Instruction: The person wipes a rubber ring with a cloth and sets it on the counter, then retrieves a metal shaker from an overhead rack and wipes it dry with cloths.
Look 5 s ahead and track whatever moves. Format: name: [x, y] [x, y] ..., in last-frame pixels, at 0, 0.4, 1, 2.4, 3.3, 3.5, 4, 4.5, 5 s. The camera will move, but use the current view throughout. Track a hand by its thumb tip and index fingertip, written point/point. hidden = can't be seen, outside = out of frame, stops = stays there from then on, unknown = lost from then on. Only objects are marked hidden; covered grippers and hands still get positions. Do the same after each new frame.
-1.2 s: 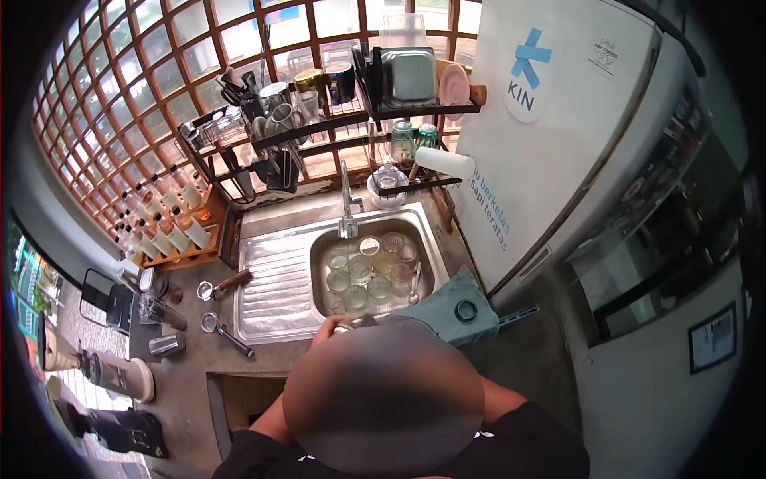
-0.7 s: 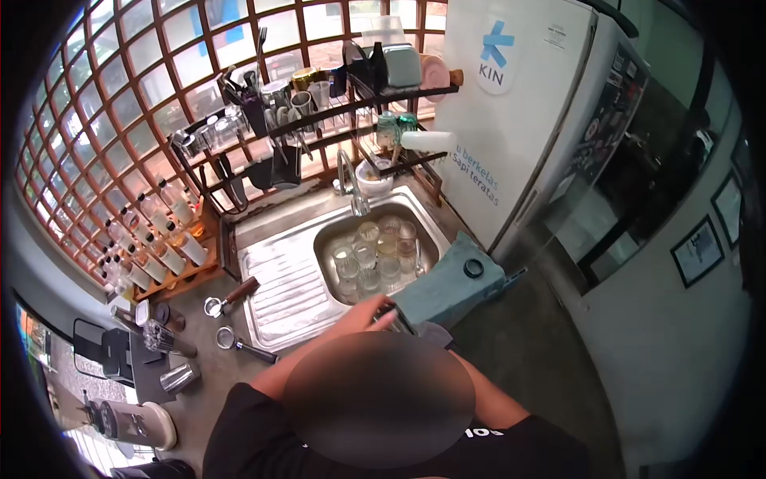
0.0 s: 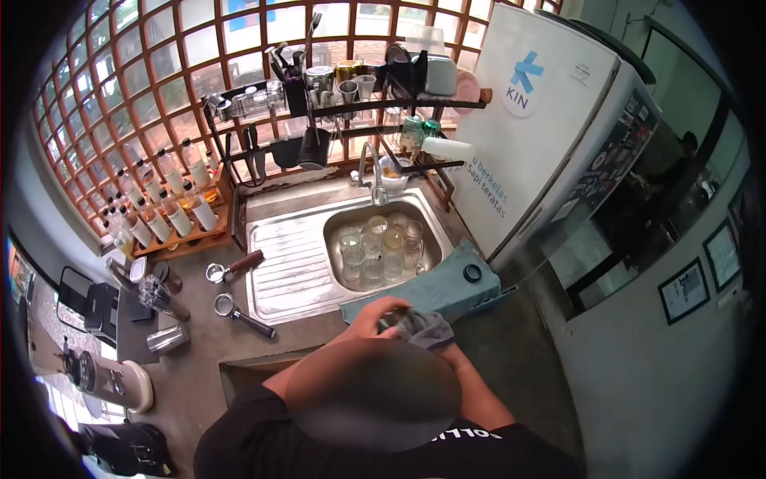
steel cocktail shaker: [396, 322] [340, 333] [359, 345] [363, 342] [408, 316] [399, 317] [412, 298] [414, 295] [401, 281]
gray and yellow cloth: [429, 329] [374, 314] [398, 344] [402, 338] [429, 287] [443, 279] [441, 281] [444, 288] [432, 268]
left hand: [397, 329]/[404, 305] [314, 324]/[340, 324] [331, 317]/[350, 322] [344, 322]/[360, 331] [395, 299]/[410, 295] [389, 306]/[404, 302] [400, 300]/[390, 287] [395, 289]/[399, 282] [377, 282]/[376, 276]
right hand: [406, 342]/[408, 322] [354, 376]/[353, 308] [366, 367]/[375, 322] [376, 358]/[379, 327] [422, 312]/[418, 297] [440, 311]/[431, 283] [431, 295]/[416, 276] [438, 309]/[419, 283] [422, 293]/[406, 262]

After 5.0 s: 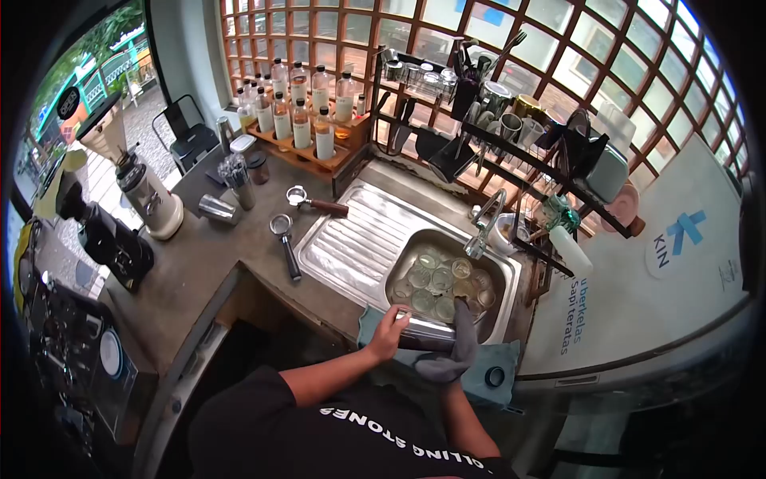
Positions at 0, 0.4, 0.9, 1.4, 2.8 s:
steel cocktail shaker: [425, 335] [340, 327] [323, 316] [360, 342] [337, 362]
gray and yellow cloth: [456, 350] [367, 330] [344, 336] [375, 379] [377, 375]
left hand: [405, 318]/[410, 313] [326, 297]/[343, 306] [304, 291]/[321, 298] [349, 313]/[363, 316] [336, 345]/[361, 335]
right hand: [426, 362]/[441, 325] [333, 348]/[358, 302] [302, 345]/[341, 309] [333, 372]/[372, 347] [388, 386]/[383, 355]

